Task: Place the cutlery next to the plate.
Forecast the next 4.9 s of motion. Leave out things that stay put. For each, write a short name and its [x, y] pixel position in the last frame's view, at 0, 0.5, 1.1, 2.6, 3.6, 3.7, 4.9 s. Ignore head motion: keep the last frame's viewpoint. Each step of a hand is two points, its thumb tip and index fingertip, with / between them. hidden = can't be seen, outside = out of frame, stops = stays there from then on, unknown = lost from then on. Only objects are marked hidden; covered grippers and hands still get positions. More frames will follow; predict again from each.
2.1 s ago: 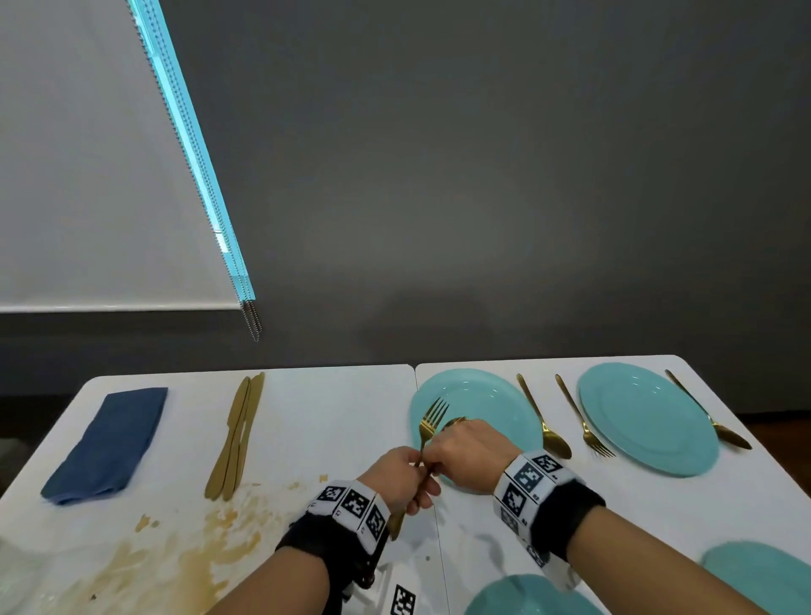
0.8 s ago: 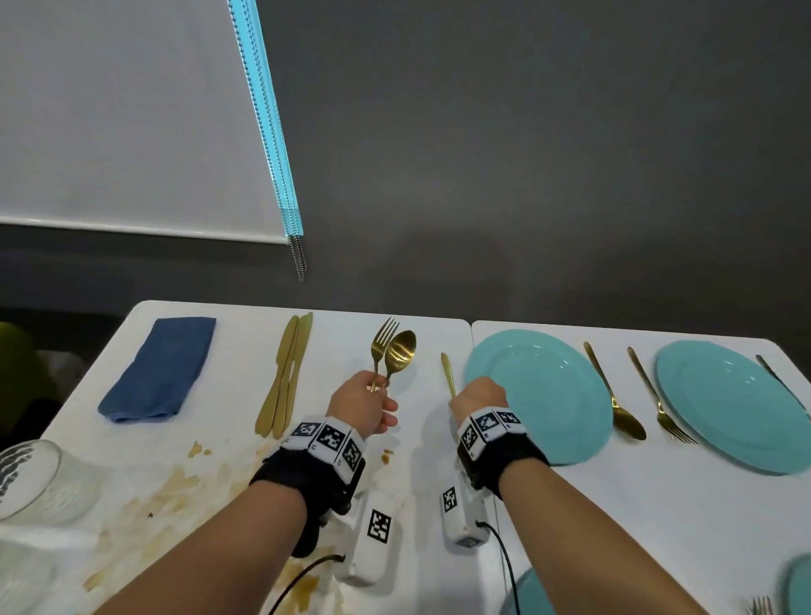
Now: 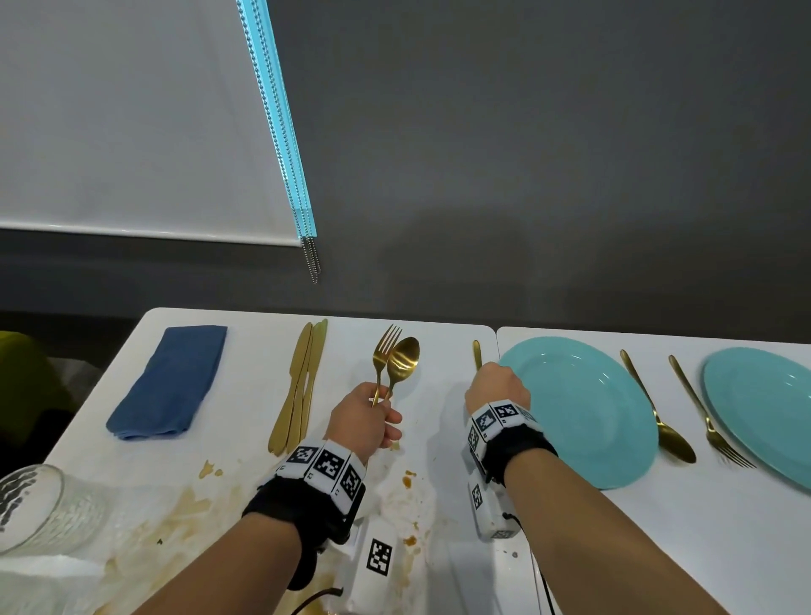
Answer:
gold fork: [478, 356] [476, 366] [479, 377] stops
gold fork: [380, 364] [398, 371] [534, 414] [601, 516] [573, 589] [548, 598] outside
gold spoon: [399, 365] [417, 373] [567, 424] outside outside stops
left hand: [383, 398]/[392, 390] [397, 407]/[407, 400] [546, 486]/[545, 467] outside/[639, 600] outside outside outside
right hand: [488, 380]/[483, 387] [483, 404]/[486, 408] [564, 480]/[560, 503] outside outside outside outside

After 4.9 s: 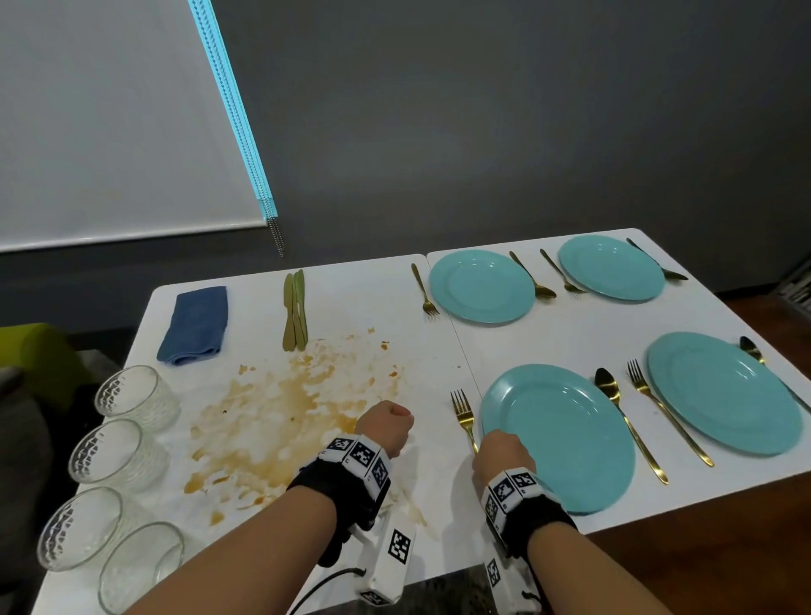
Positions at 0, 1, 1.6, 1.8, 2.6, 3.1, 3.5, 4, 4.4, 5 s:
bunch of gold knives: [294, 311] [294, 311] [294, 295] [295, 298] [304, 292] [342, 283] [395, 283] [454, 303] [470, 259] [476, 237]
gold knife: hidden hidden hidden hidden hidden hidden [419, 320] [476, 339] [520, 319] [542, 285]
left hand: [407, 417]/[406, 422] [375, 391]/[381, 398] [297, 325]/[283, 325] [310, 323]/[288, 326] [311, 319]/[303, 326] [341, 307]/[341, 309] [383, 316]/[390, 313] [438, 331]/[448, 335] [465, 283]/[470, 279] [479, 250]/[481, 245]
right hand: [488, 450]/[487, 452] [470, 403]/[467, 410] [407, 313]/[411, 319] [409, 309]/[413, 316] [422, 312]/[424, 316] [409, 301]/[409, 303] [414, 298]/[399, 294] [470, 355]/[470, 347] [546, 286]/[532, 291] [569, 279]/[570, 285]

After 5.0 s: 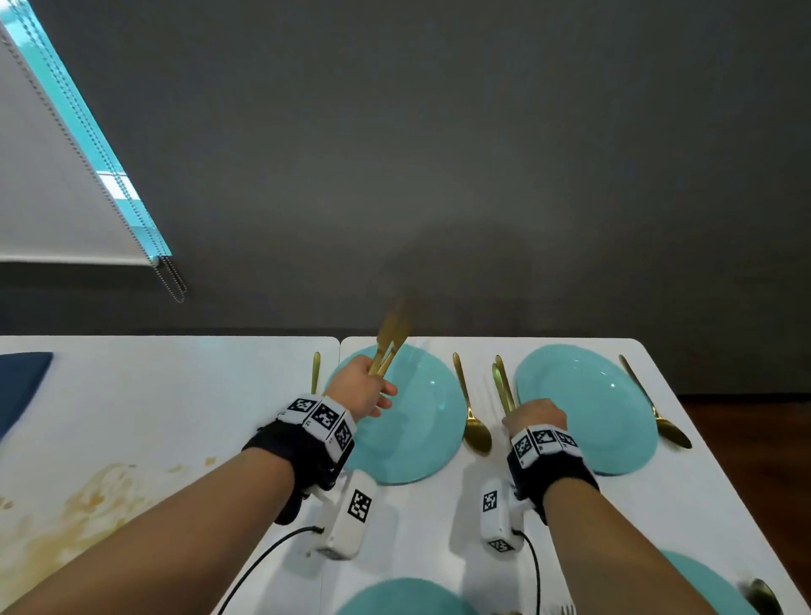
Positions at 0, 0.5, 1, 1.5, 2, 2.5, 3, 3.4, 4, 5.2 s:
bunch of gold knives: [388, 346] [387, 334] [395, 331] [403, 359] [433, 503] [419, 610] [423, 607] [430, 591] [416, 582] hidden
gold knife: hidden hidden hidden hidden [465, 409] [550, 565] [544, 567] [549, 569] [550, 572] [604, 614]
left hand: [377, 375]/[384, 368] [377, 364]/[382, 359] [378, 364]/[386, 360] [387, 398]/[392, 387] [422, 521]/[427, 511] [407, 599]/[419, 594] [401, 589]/[415, 580] [407, 577]/[420, 571] [396, 571]/[409, 564] [206, 597]/[210, 594]
right hand: [516, 422]/[517, 429] [501, 406]/[504, 411] [502, 403]/[507, 409] [469, 392]/[471, 397] [426, 496]/[432, 511] outside outside outside outside outside

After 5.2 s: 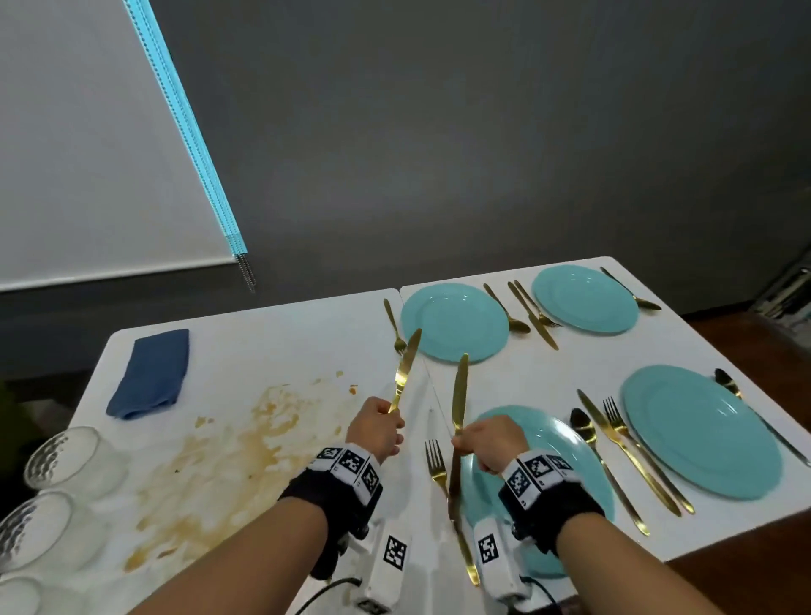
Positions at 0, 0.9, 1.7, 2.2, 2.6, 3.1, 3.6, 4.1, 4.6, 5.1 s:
gold knife: [457, 431] [421, 475] [426, 474] [433, 488] [438, 499] stops
gold knife: [404, 372] [355, 402] [354, 412] [361, 411] [368, 410] [374, 349] [377, 318] [379, 313] [385, 335] [385, 335]
left hand: [394, 410]/[394, 409] [342, 443]/[346, 445] [341, 456]/[343, 457] [341, 447]/[345, 451] [342, 417]/[349, 426] [313, 318]/[317, 341] [302, 323]/[306, 330] [307, 329]/[311, 335] [307, 331]/[311, 336] [301, 394]/[306, 395]
right hand: [455, 435]/[461, 443] [441, 504]/[448, 504] [448, 506]/[452, 510] [388, 444]/[382, 426] [353, 410]/[349, 411] [378, 349]/[383, 352] [385, 321]/[389, 329] [390, 314]/[391, 323] [381, 324]/[391, 325] [379, 416]/[393, 389]

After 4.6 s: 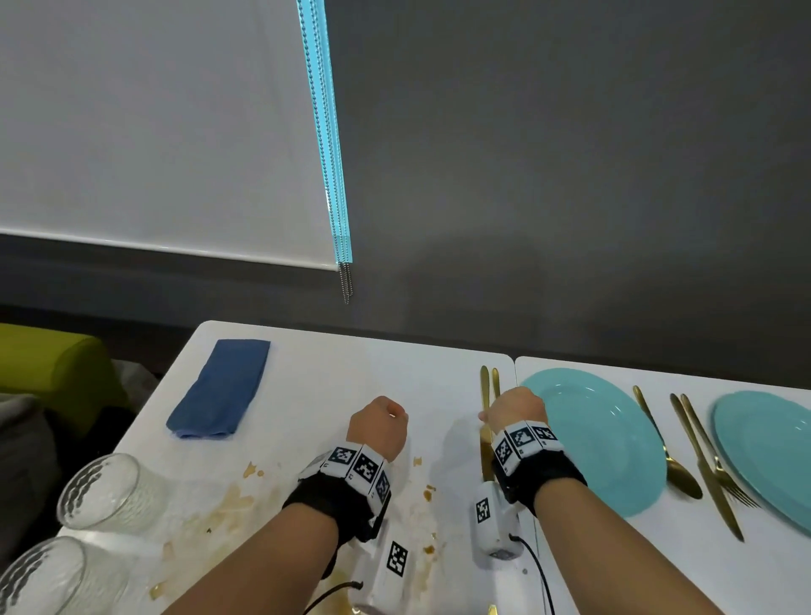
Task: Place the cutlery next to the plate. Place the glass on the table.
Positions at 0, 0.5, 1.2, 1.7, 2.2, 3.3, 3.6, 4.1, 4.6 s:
clear textured glass: outside outside outside outside outside outside [698, 605] outside outside
clear textured glass: outside outside outside outside outside outside [558, 596] [783, 511] outside
left hand: [395, 408]/[398, 410] [367, 556]/[373, 545] outside outside outside outside/[301, 567] outside/[505, 507] outside/[701, 463] outside/[740, 455]
right hand: [486, 413]/[499, 417] [465, 604]/[491, 552] outside outside outside outside/[492, 609] outside/[725, 581] outside outside

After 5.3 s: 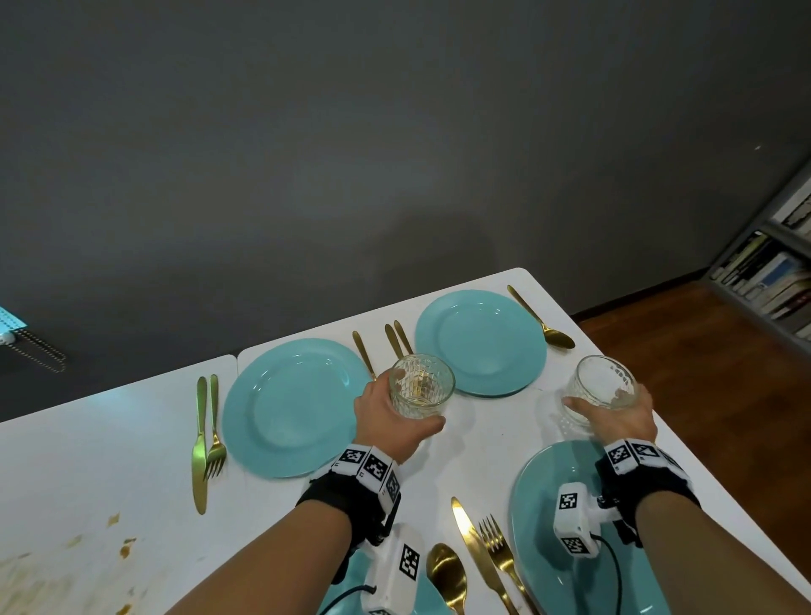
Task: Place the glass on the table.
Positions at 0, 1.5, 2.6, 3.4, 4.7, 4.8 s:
clear textured glass: [421, 387] [489, 435] [493, 439] stops
left hand: [447, 419]/[408, 374] [452, 453]/[402, 418] outside outside outside outside
right hand: [565, 398]/[640, 384] [468, 470]/[502, 415] [180, 602]/[254, 515] outside outside outside

